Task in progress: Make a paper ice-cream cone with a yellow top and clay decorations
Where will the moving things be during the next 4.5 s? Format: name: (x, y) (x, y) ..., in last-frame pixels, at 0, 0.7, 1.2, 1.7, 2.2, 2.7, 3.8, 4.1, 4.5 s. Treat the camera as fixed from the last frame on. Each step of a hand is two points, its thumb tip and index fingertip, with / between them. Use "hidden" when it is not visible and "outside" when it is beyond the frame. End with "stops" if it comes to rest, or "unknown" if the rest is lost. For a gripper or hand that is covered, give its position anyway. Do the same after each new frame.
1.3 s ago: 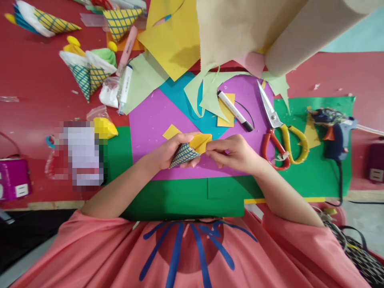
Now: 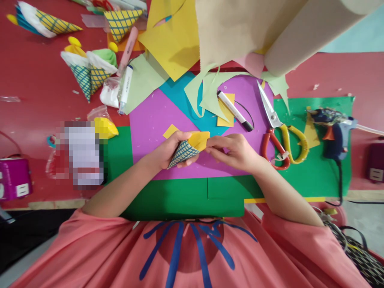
crosshatched paper ice-cream cone with yellow folded top: (190, 147) (198, 142) (196, 145) (194, 147) (194, 148) (198, 141) (197, 146) (196, 141) (195, 137)
left hand: (193, 131)/(208, 147) (200, 137)/(207, 133) (201, 138)/(208, 136) (200, 137)/(211, 138) (199, 133)/(209, 140) (200, 133)/(205, 131) (202, 139)/(207, 137) (199, 135)/(204, 131) (195, 133)/(200, 126)
right hand: (205, 150)/(201, 152) (202, 147)/(199, 151) (206, 150)/(202, 152) (203, 153)/(201, 155) (200, 156)/(201, 156) (201, 146)/(198, 147) (204, 153)/(204, 156) (202, 153)/(200, 151) (201, 148)/(200, 147)

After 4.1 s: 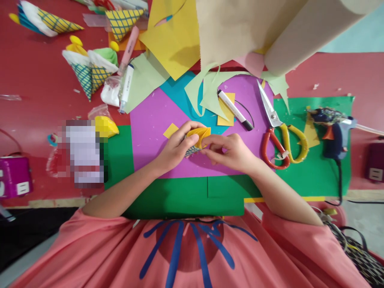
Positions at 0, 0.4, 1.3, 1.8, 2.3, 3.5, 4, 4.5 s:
crosshatched paper ice-cream cone with yellow folded top: (197, 140) (195, 135) (192, 131) (193, 131) (196, 133) stops
left hand: (199, 134)/(204, 130) (196, 132)/(200, 125) (204, 146)/(192, 111) (206, 149)/(195, 112) (205, 156)/(198, 115) (208, 149)/(202, 117) (206, 148)/(201, 119) (207, 146)/(203, 120)
right hand: (202, 151)/(201, 150) (201, 147)/(201, 146) (206, 139)/(204, 135) (202, 143)/(200, 138) (201, 146)/(198, 139) (202, 142)/(202, 142) (205, 141)/(203, 140) (209, 137)/(213, 136)

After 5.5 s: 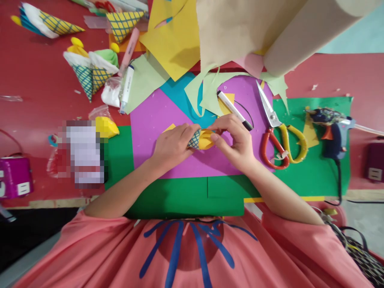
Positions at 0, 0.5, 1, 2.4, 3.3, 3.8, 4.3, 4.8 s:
crosshatched paper ice-cream cone with yellow folded top: (200, 139) (202, 140) (203, 141) (200, 140) (203, 132) (203, 129) (200, 128) (199, 131)
small yellow paper strip: (170, 128) (170, 128) (170, 128) (170, 128) (170, 128) (174, 131) (192, 148) (194, 137)
left hand: (195, 144)/(197, 129) (195, 145)/(199, 129) (199, 142)/(200, 130) (207, 150)/(203, 138) (208, 143)/(198, 121) (207, 141)/(197, 119) (203, 140)/(197, 119) (188, 134)/(193, 118)
right hand: (211, 136)/(208, 135) (210, 140)/(210, 144) (211, 141)/(212, 145) (212, 141)/(207, 138) (206, 135)/(211, 143) (207, 134)/(207, 142) (202, 139)/(204, 138) (215, 138)/(208, 125)

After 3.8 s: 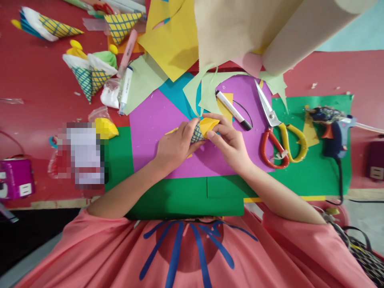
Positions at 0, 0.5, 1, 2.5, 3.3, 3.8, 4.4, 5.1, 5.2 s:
crosshatched paper ice-cream cone with yellow folded top: (202, 130) (198, 128) (198, 131) (215, 128) (206, 135) (203, 133) (203, 133) (205, 138) (205, 139)
small yellow paper strip: (173, 131) (190, 148) (186, 125) stops
left hand: (206, 141)/(196, 120) (202, 140)/(196, 119) (187, 135)/(192, 118) (191, 143)/(192, 118) (200, 137)/(202, 133) (196, 137)/(198, 130) (189, 136)/(196, 135) (192, 144)/(197, 142) (193, 146)/(197, 144)
right hand: (205, 134)/(206, 142) (201, 140)/(203, 138) (213, 138)/(207, 125) (210, 134)/(209, 118) (206, 135)/(205, 128) (203, 141)/(201, 120) (205, 139)/(202, 122) (201, 141)/(199, 130) (201, 142)/(199, 130)

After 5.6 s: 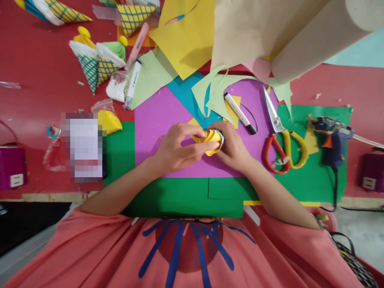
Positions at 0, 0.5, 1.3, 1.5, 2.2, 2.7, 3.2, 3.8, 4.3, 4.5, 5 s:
crosshatched paper ice-cream cone with yellow folded top: (213, 142) (211, 144) (202, 140) (203, 141) (203, 144) (202, 139) (205, 143) stops
left hand: (204, 150)/(215, 145) (212, 157)/(219, 129) (211, 154)/(210, 127) (209, 150)/(210, 126) (207, 153)/(203, 136) (207, 150)/(205, 122) (203, 145)/(204, 132) (202, 151)/(205, 133) stops
right hand: (208, 145)/(206, 133) (203, 148)/(201, 124) (222, 138)/(220, 130) (211, 144)/(213, 133) (211, 150)/(213, 139) (215, 137)/(214, 133) (208, 144)/(209, 140) (211, 144)/(207, 147) (209, 144)/(205, 143) (208, 146)/(204, 141) (207, 146)/(205, 146)

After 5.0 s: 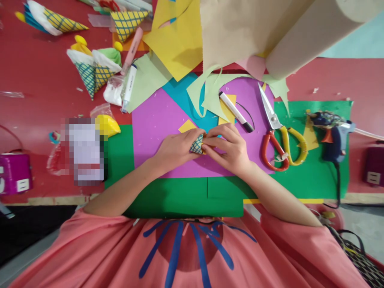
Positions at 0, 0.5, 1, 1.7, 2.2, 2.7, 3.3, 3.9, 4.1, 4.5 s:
crosshatched paper ice-cream cone with yellow folded top: (200, 145) (199, 144) (199, 145) (199, 130) (193, 125) (196, 126) (194, 128) stops
dark blue hot glue gun: (334, 131) (334, 131) (334, 131) (334, 131) (334, 131) (332, 132) (267, 161) (241, 158) (238, 158) (237, 158)
left hand: (200, 151)/(203, 135) (201, 150)/(203, 135) (200, 151)/(203, 135) (194, 142)/(195, 122) (192, 137)/(186, 117) (199, 139)/(192, 122) (189, 137)/(184, 117) (184, 136)/(188, 120) stops
right hand: (203, 146)/(201, 146) (202, 148)/(199, 148) (202, 148)/(201, 151) (214, 142)/(205, 138) (308, 134)/(320, 116) (314, 143)/(317, 143) (260, 169)/(257, 169) (227, 164)/(234, 172) (226, 165)/(233, 173) (224, 165)/(232, 173)

